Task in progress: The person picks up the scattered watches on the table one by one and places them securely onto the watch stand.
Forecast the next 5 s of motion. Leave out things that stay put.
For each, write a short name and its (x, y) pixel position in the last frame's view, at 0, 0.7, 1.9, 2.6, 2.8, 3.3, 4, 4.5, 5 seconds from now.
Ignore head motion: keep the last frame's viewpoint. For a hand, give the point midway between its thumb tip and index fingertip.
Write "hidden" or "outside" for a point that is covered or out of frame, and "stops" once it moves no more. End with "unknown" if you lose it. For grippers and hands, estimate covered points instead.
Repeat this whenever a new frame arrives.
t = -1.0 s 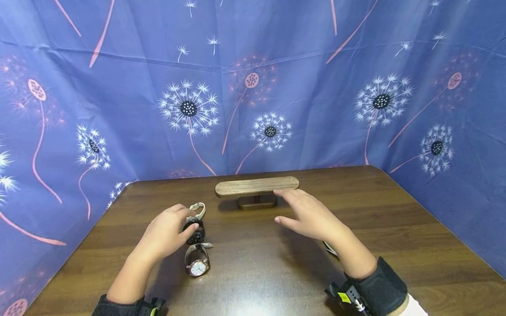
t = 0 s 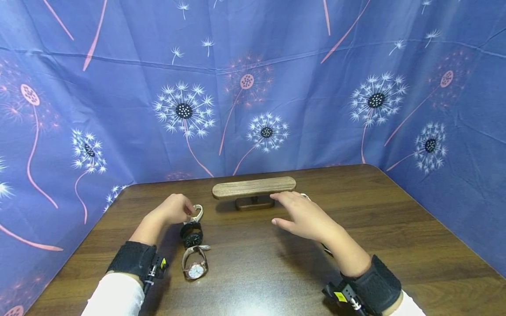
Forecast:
small white watch: (195, 213) (196, 212) (221, 206) (246, 225) (248, 229) (251, 204) (248, 207) (246, 209) (227, 198)
left hand: (195, 219) (196, 220) (222, 200) (247, 220) (249, 222) (251, 207) (255, 209) (255, 207) (232, 197)
right hand: (277, 209) (277, 210) (257, 207) (253, 219) (256, 224) (263, 212) (259, 216) (259, 219) (265, 202)

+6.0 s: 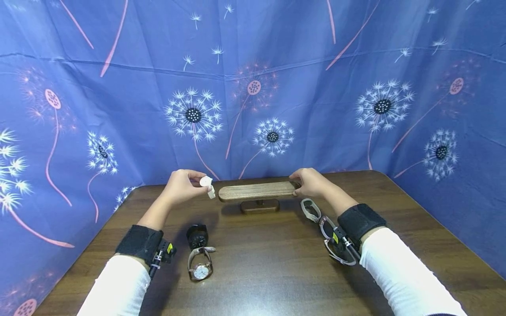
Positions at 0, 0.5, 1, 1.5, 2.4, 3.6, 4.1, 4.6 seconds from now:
small white watch: (207, 185) (213, 190) (221, 193) (224, 194) (228, 194) (235, 193) (242, 193) (247, 192)
left hand: (211, 184) (218, 189) (226, 193) (229, 194) (234, 193) (242, 193) (248, 192) (255, 191)

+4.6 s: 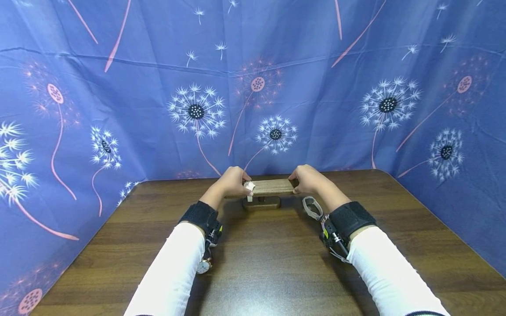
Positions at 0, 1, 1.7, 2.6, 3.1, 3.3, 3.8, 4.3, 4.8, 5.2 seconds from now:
black watch: (200, 231) (200, 231) (200, 231) (200, 231) (200, 231) (200, 231) (201, 232) (204, 228) (218, 201) (241, 192)
left hand: (257, 188) (263, 188) (258, 185) (221, 205) (210, 214) (207, 216) (204, 234) (206, 226) (218, 200) (239, 190)
right hand: (296, 187) (297, 187) (297, 183) (283, 212) (285, 220) (285, 221) (286, 222) (284, 225) (277, 218) (263, 200)

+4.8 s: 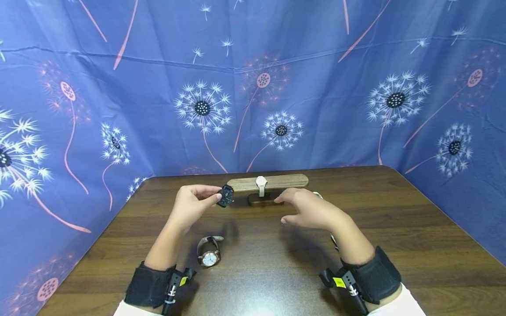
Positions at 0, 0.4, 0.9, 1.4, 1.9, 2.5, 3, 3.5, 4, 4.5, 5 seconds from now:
black watch: (225, 196) (247, 187) (263, 188) (266, 188) (261, 198) (255, 197) (224, 183) (220, 181) (225, 183) (233, 184) (238, 185)
left hand: (225, 195) (246, 185) (262, 186) (261, 189) (266, 200) (259, 198) (227, 185) (223, 184) (228, 186) (237, 187) (242, 189)
right hand: (283, 212) (269, 195) (270, 190) (273, 191) (268, 199) (272, 197) (284, 178) (290, 183) (292, 188) stops

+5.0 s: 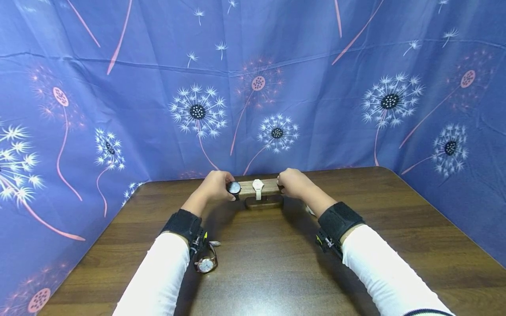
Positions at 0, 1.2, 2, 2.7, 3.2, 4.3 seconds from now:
black watch: (234, 189) (246, 188) stops
left hand: (238, 193) (249, 192) (236, 189) (211, 200) stops
right hand: (290, 192) (291, 190) (292, 187) (329, 196) (326, 206) (324, 209)

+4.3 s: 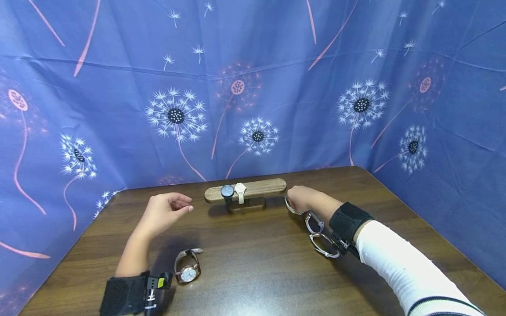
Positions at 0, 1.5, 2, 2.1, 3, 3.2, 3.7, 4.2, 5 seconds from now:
large white watch with cream strap: (293, 205) (266, 184) (247, 198) (247, 198) (244, 207) (248, 213) (254, 209) (271, 190) (295, 178)
left hand: (193, 207) (246, 201) (247, 202) (247, 202) (247, 197) (251, 203) (251, 202) (228, 191) (218, 191)
right hand: (305, 209) (282, 195) (262, 213) (261, 214) (254, 207) (251, 214) (256, 210) (274, 190) (299, 178)

